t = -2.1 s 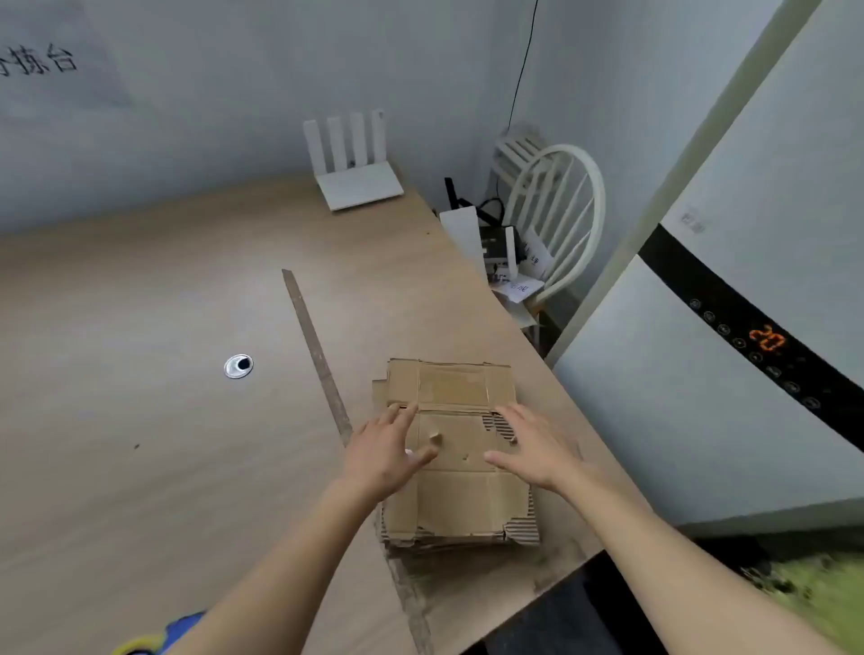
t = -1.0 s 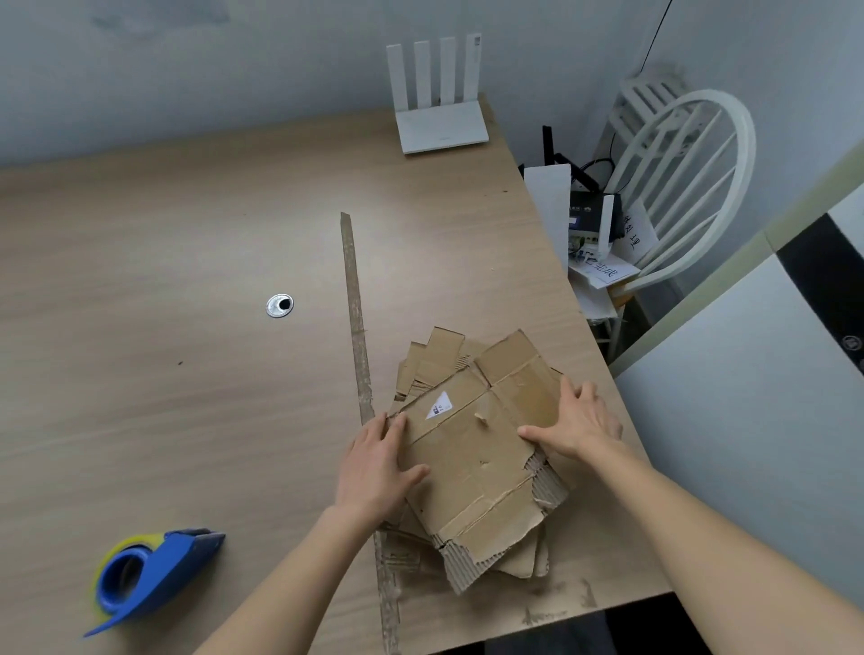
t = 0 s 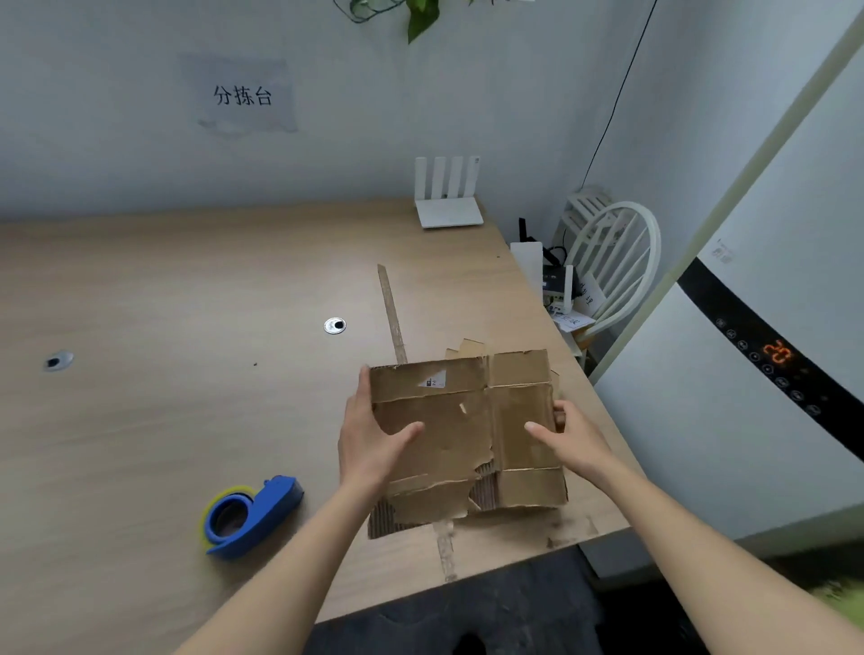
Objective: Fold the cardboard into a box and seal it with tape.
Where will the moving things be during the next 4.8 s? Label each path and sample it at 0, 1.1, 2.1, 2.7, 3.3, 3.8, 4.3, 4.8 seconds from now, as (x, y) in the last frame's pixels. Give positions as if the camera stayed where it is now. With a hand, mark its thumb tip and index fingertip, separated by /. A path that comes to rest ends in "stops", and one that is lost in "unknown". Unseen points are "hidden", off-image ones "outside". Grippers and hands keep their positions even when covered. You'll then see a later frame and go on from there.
small cardboard box with triangular label: (466, 436) (351, 539) (348, 549) (356, 541) (340, 527) (330, 519) (202, 513) (104, 507)
blue tape dispenser with yellow roll: (248, 516) (248, 516) (248, 516) (248, 516) (247, 509) (254, 509) (129, 508) (102, 485)
left hand: (424, 421)/(362, 364) (305, 535)/(292, 502) (304, 538)/(289, 483) (317, 547)/(298, 499) (262, 518)/(251, 495) (253, 527)/(244, 480) (91, 516)/(73, 487) (25, 487)/(44, 449)
right hand: (526, 421)/(551, 403) (398, 533)/(432, 480) (393, 540)/(393, 508) (401, 543)/(398, 495) (369, 557)/(380, 482) (361, 550)/(375, 476) (237, 539)/(259, 467) (132, 526)/(171, 456)

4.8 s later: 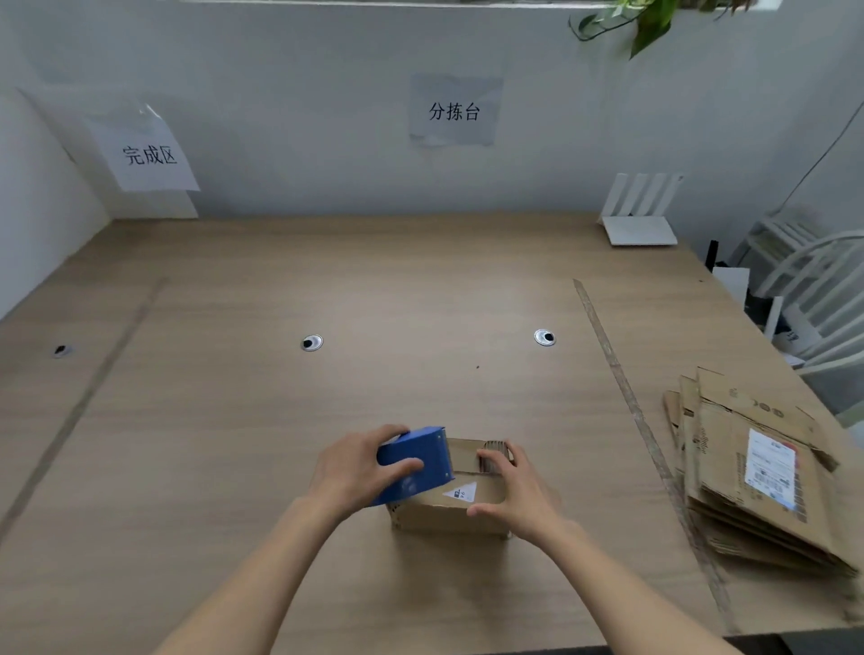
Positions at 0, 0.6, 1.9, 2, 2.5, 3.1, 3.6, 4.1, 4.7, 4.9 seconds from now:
small cardboard box with triangular label: (459, 489) (480, 487) (498, 491) (498, 491) (498, 491) (498, 491) (480, 494) (492, 482) stops
blue tape dispenser with yellow roll: (409, 463) (434, 465) (470, 460) (471, 459) (474, 464) (476, 462) (466, 467) (391, 472) (390, 492) (392, 496)
left hand: (417, 460)/(407, 426) (436, 461)/(429, 430) (480, 451)/(468, 432) (481, 450)/(470, 431) (483, 454)/(473, 435) (485, 455)/(480, 431) (473, 458)/(469, 432) (407, 457)/(397, 450) (404, 481)/(392, 471) (406, 483)/(395, 474)
right hand: (465, 510)/(479, 448) (477, 463)/(465, 447) (528, 470)/(523, 487) (532, 472)/(527, 487) (536, 488)/(534, 489) (521, 489)/(547, 460) (481, 516)/(500, 437) (528, 518)/(527, 430) (525, 521)/(523, 424) (466, 532)/(459, 427)

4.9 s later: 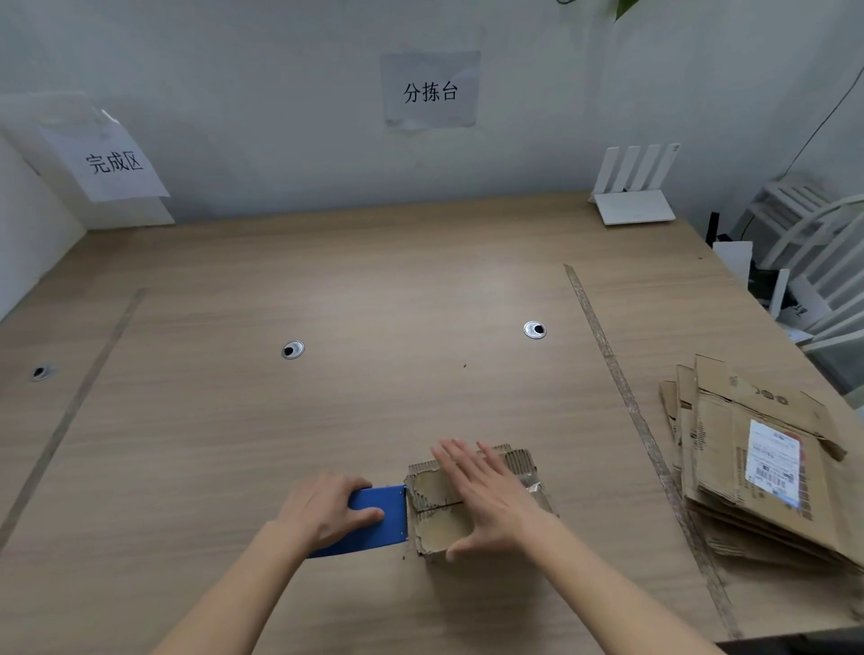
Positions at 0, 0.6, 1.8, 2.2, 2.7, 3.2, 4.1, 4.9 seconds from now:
small cardboard box with triangular label: (470, 502) (477, 503) (476, 454) (468, 444) (467, 451) (473, 448) stops
blue tape dispenser with yellow roll: (367, 520) (372, 529) (350, 534) (350, 534) (352, 525) (371, 494) (381, 503) (414, 496)
left hand: (380, 506)/(371, 495) (383, 517)/(365, 518) (460, 508)/(466, 476) (465, 502)/(461, 459) (396, 531)/(366, 484) (385, 501)/(388, 459) (412, 482)/(411, 458) (436, 479)/(427, 459)
right hand: (445, 554)/(435, 443) (439, 554)/(426, 464) (490, 521)/(490, 471) (494, 502)/(485, 452) (475, 489)/(479, 436) (424, 477)/(405, 451) (550, 474)/(550, 478) (529, 465)/(548, 435)

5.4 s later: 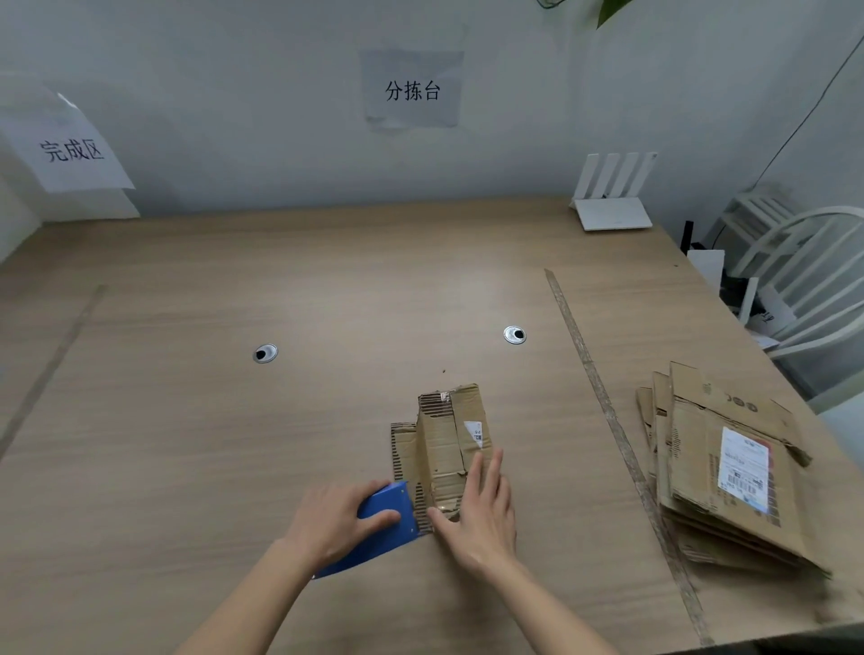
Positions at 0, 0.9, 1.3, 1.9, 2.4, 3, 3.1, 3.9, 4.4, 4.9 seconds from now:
small cardboard box with triangular label: (448, 452) (458, 477) (467, 474) (446, 459) stops
blue tape dispenser with yellow roll: (373, 525) (316, 523) (309, 533) (309, 533) (320, 528) (355, 493) (347, 486) (363, 521) (367, 517) (387, 520)
left hand: (397, 508)/(393, 479) (348, 523)/(342, 476) (417, 478)/(408, 440) (455, 506)/(434, 450) (373, 520)/(345, 473) (364, 507)/(370, 453) (361, 500)/(365, 443) (383, 511)/(381, 453) (395, 502)/(382, 473) (411, 510)/(401, 482)
right hand: (430, 504)/(485, 449) (513, 503)/(473, 430) (505, 486)/(504, 442) (464, 488)/(458, 449) (465, 480)/(457, 440) (408, 471)/(392, 444) (403, 472)/(376, 458) (424, 484)/(418, 485) (498, 490)/(495, 499) (469, 472)/(484, 448)

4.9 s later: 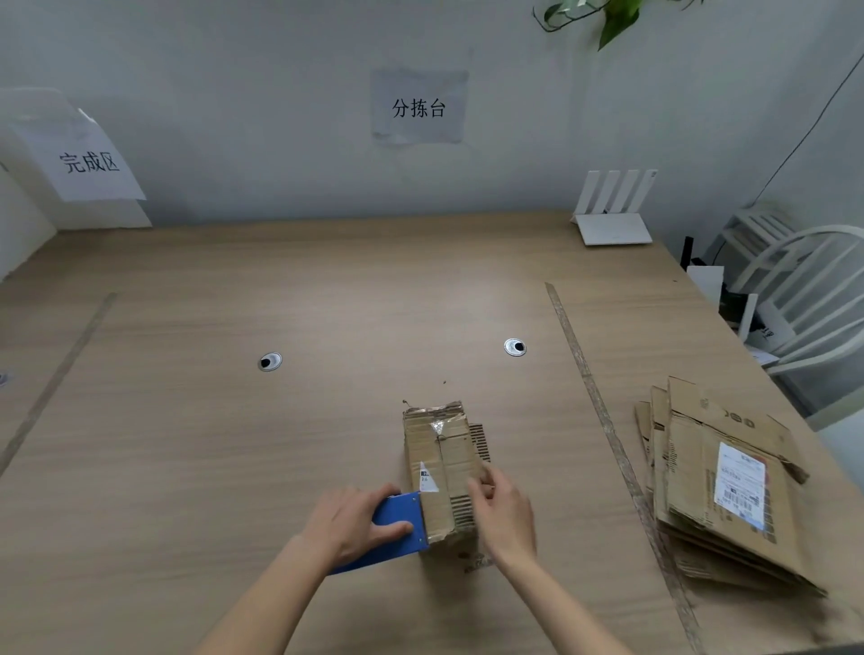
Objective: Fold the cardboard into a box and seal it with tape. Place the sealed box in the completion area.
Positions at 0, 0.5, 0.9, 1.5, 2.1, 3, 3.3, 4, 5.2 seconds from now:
small cardboard box with triangular label: (445, 475) (431, 472) (427, 475) (429, 478) (441, 376) (199, 311) outside outside outside
blue tape dispenser with yellow roll: (386, 528) (352, 545) (393, 533) (327, 534) stops
left hand: (410, 519)/(401, 491) (373, 532)/(365, 507) (404, 525)/(381, 517) (373, 520)/(359, 487) (432, 418)/(405, 373) (292, 362)/(167, 257) (17, 372)/outside outside outside
right hand: (468, 483)/(483, 459) (447, 502)/(466, 449) (448, 507)/(465, 451) (420, 526)/(471, 454) (454, 367)/(458, 379) (371, 331)/(370, 213) (112, 367)/(155, 240) outside outside

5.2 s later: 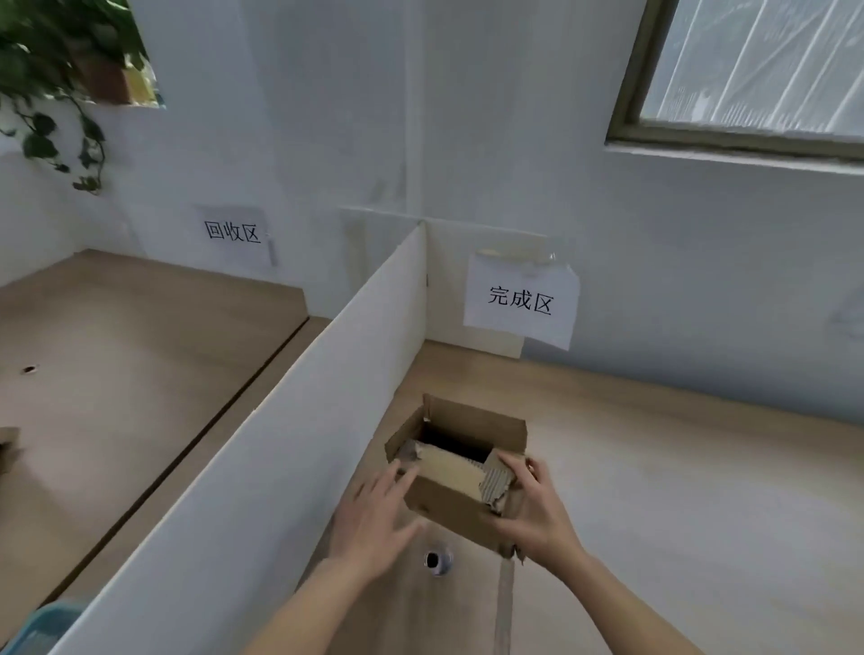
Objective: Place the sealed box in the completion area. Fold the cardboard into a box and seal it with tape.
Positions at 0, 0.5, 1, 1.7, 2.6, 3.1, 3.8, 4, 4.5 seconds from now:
small cardboard box with triangular label: (455, 473) (439, 433) (441, 431) outside hidden hidden hidden hidden hidden
left hand: (426, 514)/(414, 459) (426, 477)/(427, 435) (447, 466)/(441, 424) unknown
right hand: (481, 518)/(496, 456) (467, 477)/(471, 430) (488, 466)/(498, 421) unknown

